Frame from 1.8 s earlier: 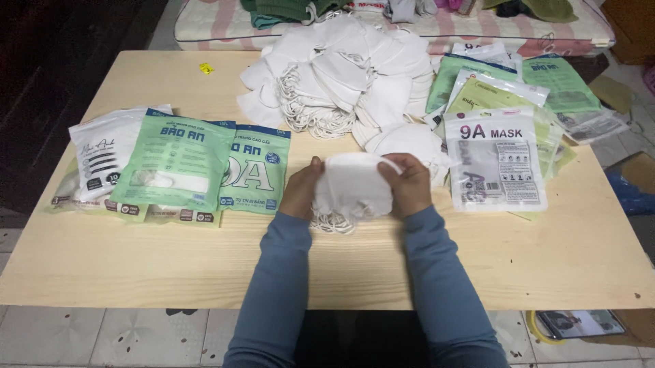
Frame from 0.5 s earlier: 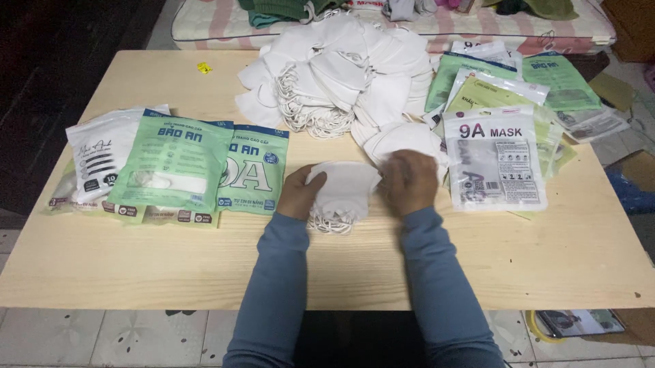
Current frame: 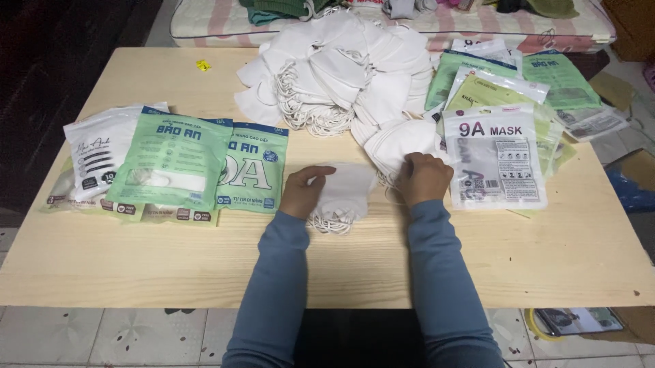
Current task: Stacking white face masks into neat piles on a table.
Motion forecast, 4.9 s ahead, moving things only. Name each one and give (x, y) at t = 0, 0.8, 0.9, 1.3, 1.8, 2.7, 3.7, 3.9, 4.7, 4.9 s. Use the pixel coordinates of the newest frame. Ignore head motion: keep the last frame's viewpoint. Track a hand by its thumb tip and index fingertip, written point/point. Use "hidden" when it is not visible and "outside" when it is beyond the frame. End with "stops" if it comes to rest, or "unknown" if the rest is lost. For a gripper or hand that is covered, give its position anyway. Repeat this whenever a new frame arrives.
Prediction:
stack of white face masks: (343, 187) (342, 191) (343, 193) (335, 173) (347, 190) (346, 190) (349, 196) (349, 189) (346, 187) (343, 187)
white face mask: (399, 148) (349, 182) (348, 185) hidden hidden hidden hidden hidden hidden hidden
white face mask: hidden hidden hidden (400, 145) (400, 146) (350, 183) (354, 192) (353, 185) hidden hidden
left hand: (325, 179)/(334, 168) (334, 175)/(339, 170) (338, 175)/(342, 171) (307, 160)/(309, 147) (328, 174)/(337, 165) (340, 173)/(349, 162) (334, 175)/(349, 171) (332, 171)/(340, 164) (320, 165)/(329, 161) (321, 166)/(330, 160)
right hand: (407, 166)/(408, 161) (363, 176)/(370, 155) (360, 181)/(372, 154) (403, 160)/(408, 147) (406, 166)/(411, 163) (356, 182)/(357, 162) (358, 180)/(362, 173) (372, 166)/(375, 159) (419, 149)/(423, 151) (431, 145)/(438, 143)

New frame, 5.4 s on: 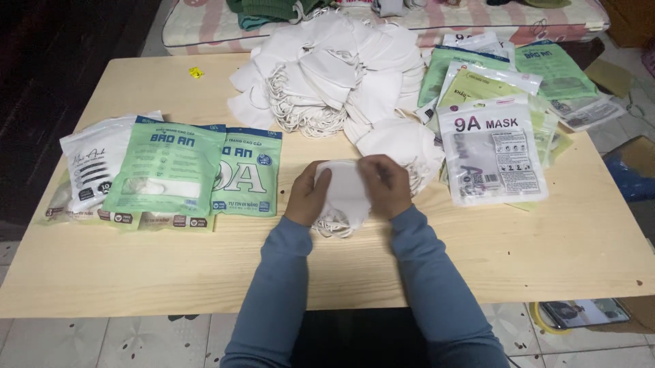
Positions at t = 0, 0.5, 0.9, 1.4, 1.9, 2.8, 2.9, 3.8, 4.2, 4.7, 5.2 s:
stack of white face masks: (343, 192) (322, 176) (329, 176) (335, 193) (340, 190) (310, 168) (310, 167) (331, 173) (334, 172) (335, 177) (338, 182)
white face mask: (399, 141) (394, 146) (394, 145) (358, 164) (353, 189) hidden hidden hidden hidden hidden hidden
white face mask: hidden hidden hidden hidden (393, 141) (393, 141) (389, 142) (336, 168) (339, 166) hidden hidden
left hand: (326, 170)/(334, 163) (297, 158)/(302, 155) (300, 159)/(302, 152) (324, 170)/(330, 160) (319, 168)/(328, 158) (289, 158)/(297, 147) (290, 159)/(298, 149) (304, 158)/(312, 146) (313, 160)/(316, 147) (309, 158)/(312, 157) (314, 165)/(317, 159)
right hand: (361, 163)/(360, 162) (399, 163)/(401, 156) (393, 154)/(396, 147) (346, 179)/(377, 136) (370, 172)/(373, 166) (387, 162)/(392, 149) (390, 166)/(395, 149) (342, 185)/(338, 175) (342, 184)/(339, 173) (395, 166)/(403, 151) (406, 154)/(411, 151)

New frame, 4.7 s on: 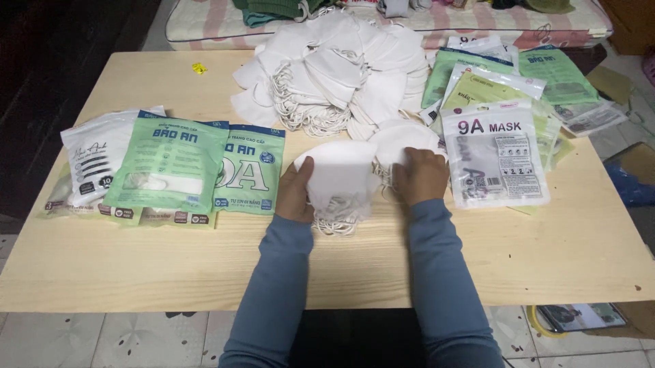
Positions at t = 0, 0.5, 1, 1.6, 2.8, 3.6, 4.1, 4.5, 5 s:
stack of white face masks: (338, 176) (340, 182) (340, 177) (278, 158) (335, 182) (330, 185) (337, 186) stops
small stack of white face masks: hidden hidden hidden (329, 193) (313, 170) stops
white face mask: (401, 141) (405, 137) (345, 170) hidden hidden hidden hidden hidden hidden
white face mask: hidden hidden hidden hidden (405, 146) (346, 178) hidden hidden hidden
left hand: (312, 157)/(315, 156) (317, 163)/(319, 158) (314, 157)/(321, 145) (272, 154)/(289, 151) (317, 164)/(314, 156) (314, 163)/(321, 154) (321, 171)/(326, 155) (323, 172)/(327, 155) (318, 169)/(320, 155)
right hand: (398, 167)/(406, 152) (409, 154)/(414, 152) (340, 193)/(349, 195) (342, 185)/(354, 165) (403, 157)/(428, 126) (356, 171)/(365, 167) (395, 154)/(416, 132) (397, 160)/(429, 131) (437, 140)/(446, 140)

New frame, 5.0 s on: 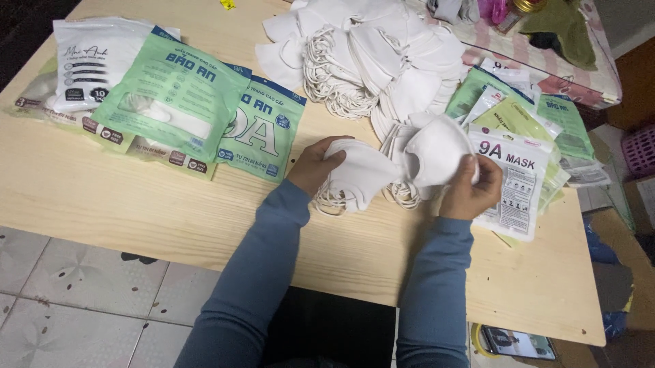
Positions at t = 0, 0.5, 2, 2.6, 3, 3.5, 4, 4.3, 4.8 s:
stack of white face masks: (358, 174) (356, 176) (347, 177) (348, 177) (349, 178) (354, 173) (356, 175) (348, 163) (359, 156)
white face mask: (438, 151) (365, 172) hidden hidden hidden hidden hidden hidden hidden
white face mask: hidden (429, 151) (380, 176) (370, 174) (369, 172) (413, 179) (361, 170) hidden hidden
left hand: (344, 151)/(349, 137) (340, 143)/(349, 135) (343, 150)/(349, 136) (343, 146)/(350, 136) (338, 145)/(348, 135) (335, 144)/(343, 135) (349, 156)/(350, 133) (335, 145)/(323, 112) (319, 117)/(343, 127)
right hand: (470, 157)/(478, 159) (387, 161)/(394, 159) (402, 160)/(412, 159) (392, 159)/(398, 161) (395, 158)/(402, 161) (421, 156)/(423, 157) (382, 159)/(390, 160) (379, 175)/(387, 145) (363, 172)/(371, 162)

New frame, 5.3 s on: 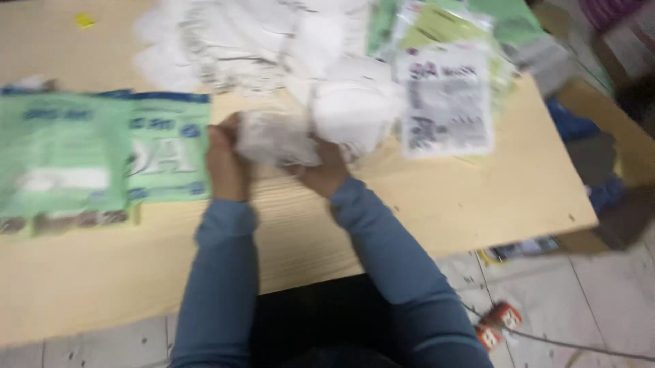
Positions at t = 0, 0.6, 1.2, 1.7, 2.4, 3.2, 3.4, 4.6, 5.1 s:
stack of white face masks: (276, 139) (278, 134) (280, 141) (288, 158) (272, 152) (282, 163) (277, 164) stops
left hand: (210, 122)/(241, 115) (240, 109)/(267, 99) (275, 138)/(273, 116) (273, 145)/(267, 117) (249, 119)/(261, 133) (265, 122)/(284, 128) (260, 121)/(278, 122) (256, 131)/(273, 130) (256, 130)/(277, 131)
right hand: (277, 175)/(292, 133) (293, 155)/(290, 129) (312, 142)/(301, 115) (300, 153)/(304, 138) (269, 172)/(277, 155) (292, 167)/(290, 148) (291, 164)/(293, 133) (294, 170)/(285, 164) (286, 174)/(288, 157)

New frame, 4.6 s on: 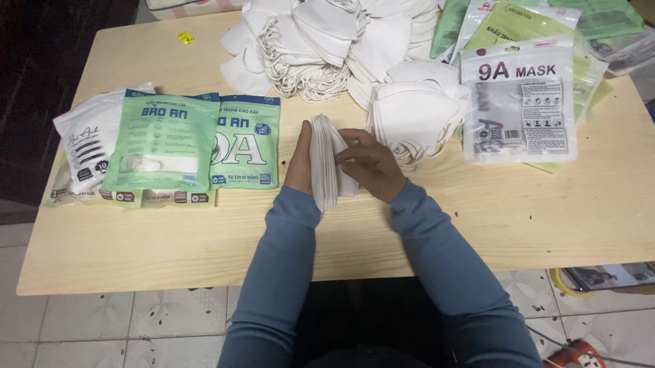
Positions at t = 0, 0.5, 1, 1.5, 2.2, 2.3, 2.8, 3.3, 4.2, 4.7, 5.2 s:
stack of white face masks: (327, 162) (328, 160) (327, 163) (328, 162) (329, 162) (329, 162) (329, 162) (332, 164) (328, 162) (311, 159) (305, 156)
white face mask: hidden hidden hidden hidden hidden hidden hidden (416, 113) (416, 113) (411, 104) (411, 95)
left hand: (309, 128)/(325, 126) (308, 127)/(329, 127) (309, 128)/(329, 130) (312, 124)/(321, 123) (309, 125)/(334, 127) (309, 125)/(334, 125) (310, 125)/(332, 127) (308, 124)/(333, 130) (314, 117)/(345, 120) (287, 135)/(319, 134) (291, 133)/(321, 130)
right hand: (344, 164)/(336, 159) (337, 169)/(339, 152) (337, 165)/(331, 149) (346, 156)/(339, 140) (338, 161)/(337, 140) (335, 165)/(336, 140) (342, 158)/(337, 140) (344, 153)/(337, 132) (349, 152)/(354, 117) (381, 138)/(399, 117) (390, 120)/(391, 113)

